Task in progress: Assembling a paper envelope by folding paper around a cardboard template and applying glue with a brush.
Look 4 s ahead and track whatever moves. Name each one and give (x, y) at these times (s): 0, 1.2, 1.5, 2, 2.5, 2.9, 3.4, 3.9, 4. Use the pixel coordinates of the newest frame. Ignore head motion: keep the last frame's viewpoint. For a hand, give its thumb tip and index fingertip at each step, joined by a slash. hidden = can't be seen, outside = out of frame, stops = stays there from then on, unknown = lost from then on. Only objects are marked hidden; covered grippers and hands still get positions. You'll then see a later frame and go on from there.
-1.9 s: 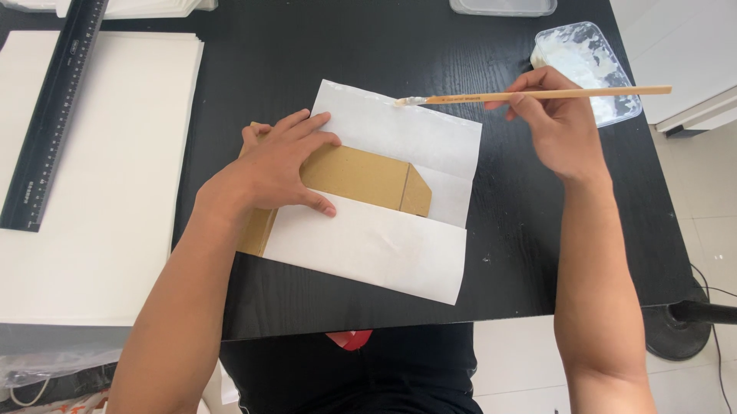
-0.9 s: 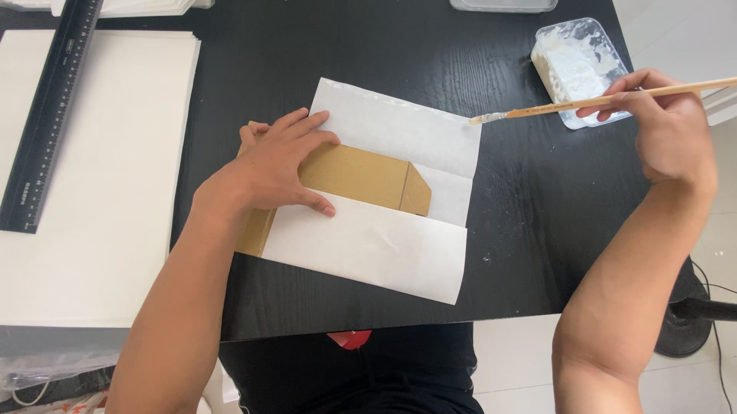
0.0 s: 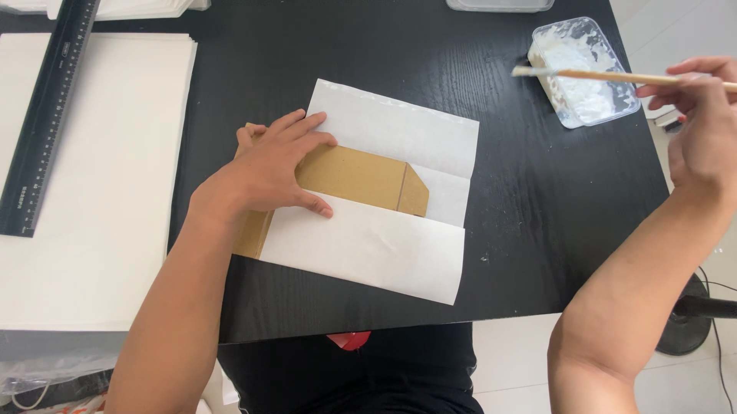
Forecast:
wooden glue brush: (639, 78) (669, 83) (663, 76) (606, 60) (515, 11) (401, 2) outside (510, 7) (511, 11)
left hand: (330, 217)/(336, 150) (330, 217)/(334, 150) (328, 218)/(334, 151) (328, 221)/(333, 153) (327, 226)/(332, 161) (325, 228)/(332, 158) (327, 228)/(336, 143) (356, 178)/(341, 152) (366, 176)/(345, 150)
right hand: (686, 80)/(674, 74) (711, 62)/(686, 72) outside/(714, 68) (648, 40)/(627, 59) (461, 12)/(466, 24) outside/(383, 16) outside outside/(434, 6) outside/(437, 4)

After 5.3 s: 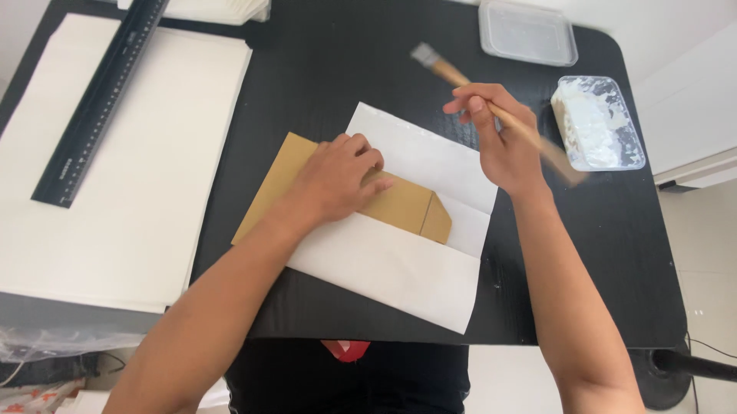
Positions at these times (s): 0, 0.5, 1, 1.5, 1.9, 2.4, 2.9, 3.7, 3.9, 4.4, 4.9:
wooden glue brush: (497, 113) (421, 155) (407, 168) (412, 167) (418, 157) (534, 75) (501, 80) (482, 85) (481, 86) (505, 78) (443, 31)
left hand: (389, 181)/(375, 172) (374, 250)/(391, 174) (382, 236)/(383, 171) (396, 197)/(387, 177) (394, 182)/(381, 172) (393, 178)/(384, 157) (398, 178)/(387, 145) stops
right hand: (471, 94)/(453, 96) (386, 222)/(407, 171) (379, 247)/(394, 183) (380, 235)/(401, 182) (384, 209)/(404, 160) (485, 53)/(462, 56) (458, 74)/(453, 80) (439, 82)/(444, 90) (439, 84)/(444, 92) (459, 72)/(456, 78) (430, 34)/(432, 48)

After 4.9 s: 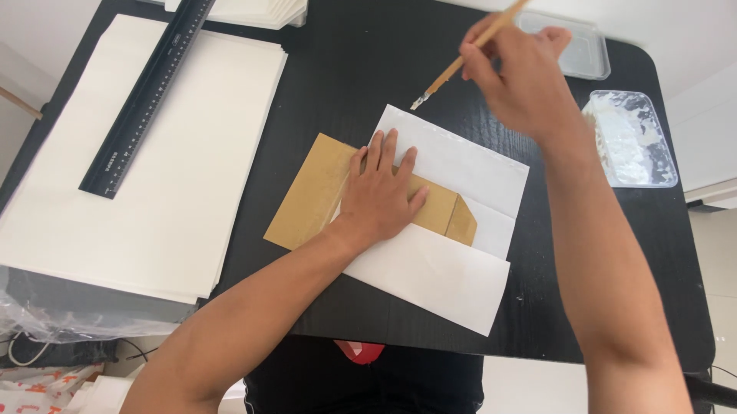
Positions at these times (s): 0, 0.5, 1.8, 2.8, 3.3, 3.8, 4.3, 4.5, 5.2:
wooden glue brush: (478, 44) (412, 26) (406, 27) (515, 91) (525, 90) (522, 91) (507, 98) (509, 99) (524, 93)
right hand: (465, 47)/(466, 59) (405, 41)/(421, 54) (398, 44)/(404, 61) (475, 90)/(461, 97) (483, 86)/(472, 91) (478, 87)/(467, 93) (463, 98)/(455, 108) (467, 96)/(459, 95) (477, 89)/(469, 92)

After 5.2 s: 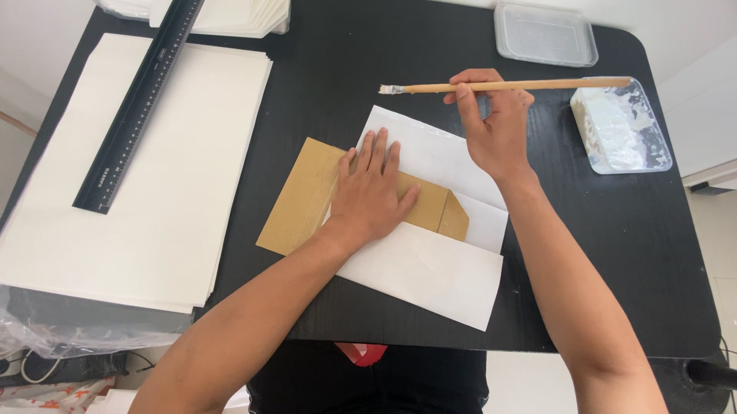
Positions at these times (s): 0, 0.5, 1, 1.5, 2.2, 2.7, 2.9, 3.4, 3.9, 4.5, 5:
wooden glue brush: (504, 85) (447, 32) (387, 22) (388, 21) (512, 90) (544, 91) (555, 91) (568, 85) (546, 91) (510, 101) (498, 106)
right hand: (458, 83)/(451, 87) (432, 51)/(439, 70) (375, 46)/(396, 68) (377, 47)/(394, 68) (473, 94)/(460, 98) (497, 100)/(486, 106) (505, 91)/(491, 97) (515, 90)/(500, 104) (497, 95)/(484, 102) (468, 98)/(457, 100) (460, 102)/(448, 104)

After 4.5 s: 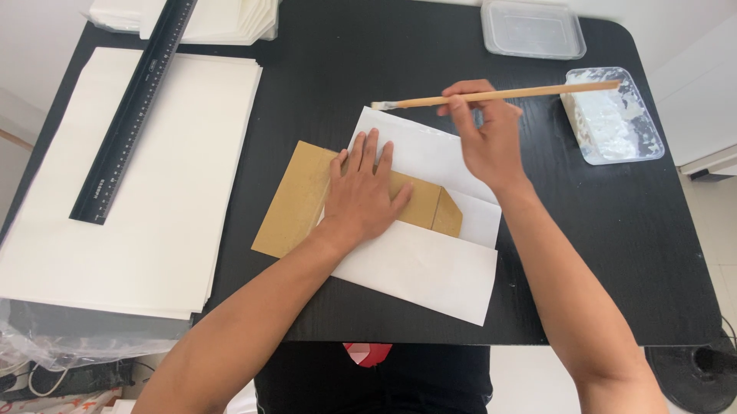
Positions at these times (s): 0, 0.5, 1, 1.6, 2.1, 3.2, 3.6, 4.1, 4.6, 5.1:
wooden glue brush: (495, 95) (483, 101) (519, 92) (510, 97) (523, 93) (560, 82) (592, 81) (527, 101) (541, 93) (546, 89)
right hand: (453, 94)/(442, 97) (446, 98)/(434, 101) (473, 88)/(463, 95) (466, 104)/(458, 108) (480, 100)/(467, 104) (517, 100)/(499, 135) (526, 83)/(520, 93) (477, 104)/(475, 110) (492, 94)/(489, 98) (493, 100)/(487, 106)

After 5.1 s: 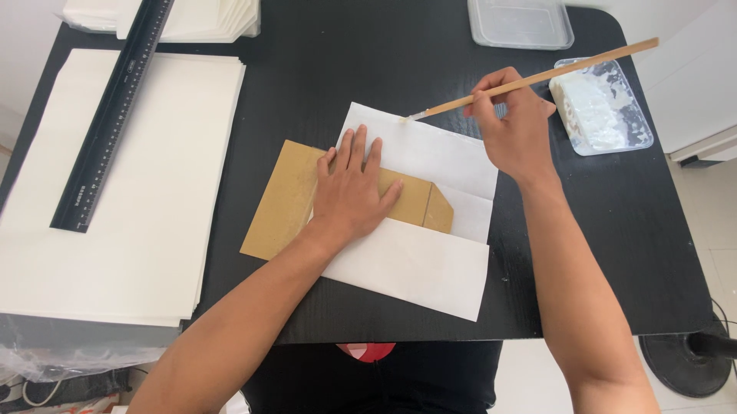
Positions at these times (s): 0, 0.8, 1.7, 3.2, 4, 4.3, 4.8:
wooden glue brush: (532, 80) (556, 77) (573, 75) (517, 88) (559, 78) (571, 79) (591, 84)
right hand: (479, 93)/(473, 99) (504, 95)/(499, 107) (519, 99)/(513, 112) (467, 97)/(472, 109) (502, 97)/(503, 117) (516, 104)/(518, 111) (533, 108)/(530, 113)

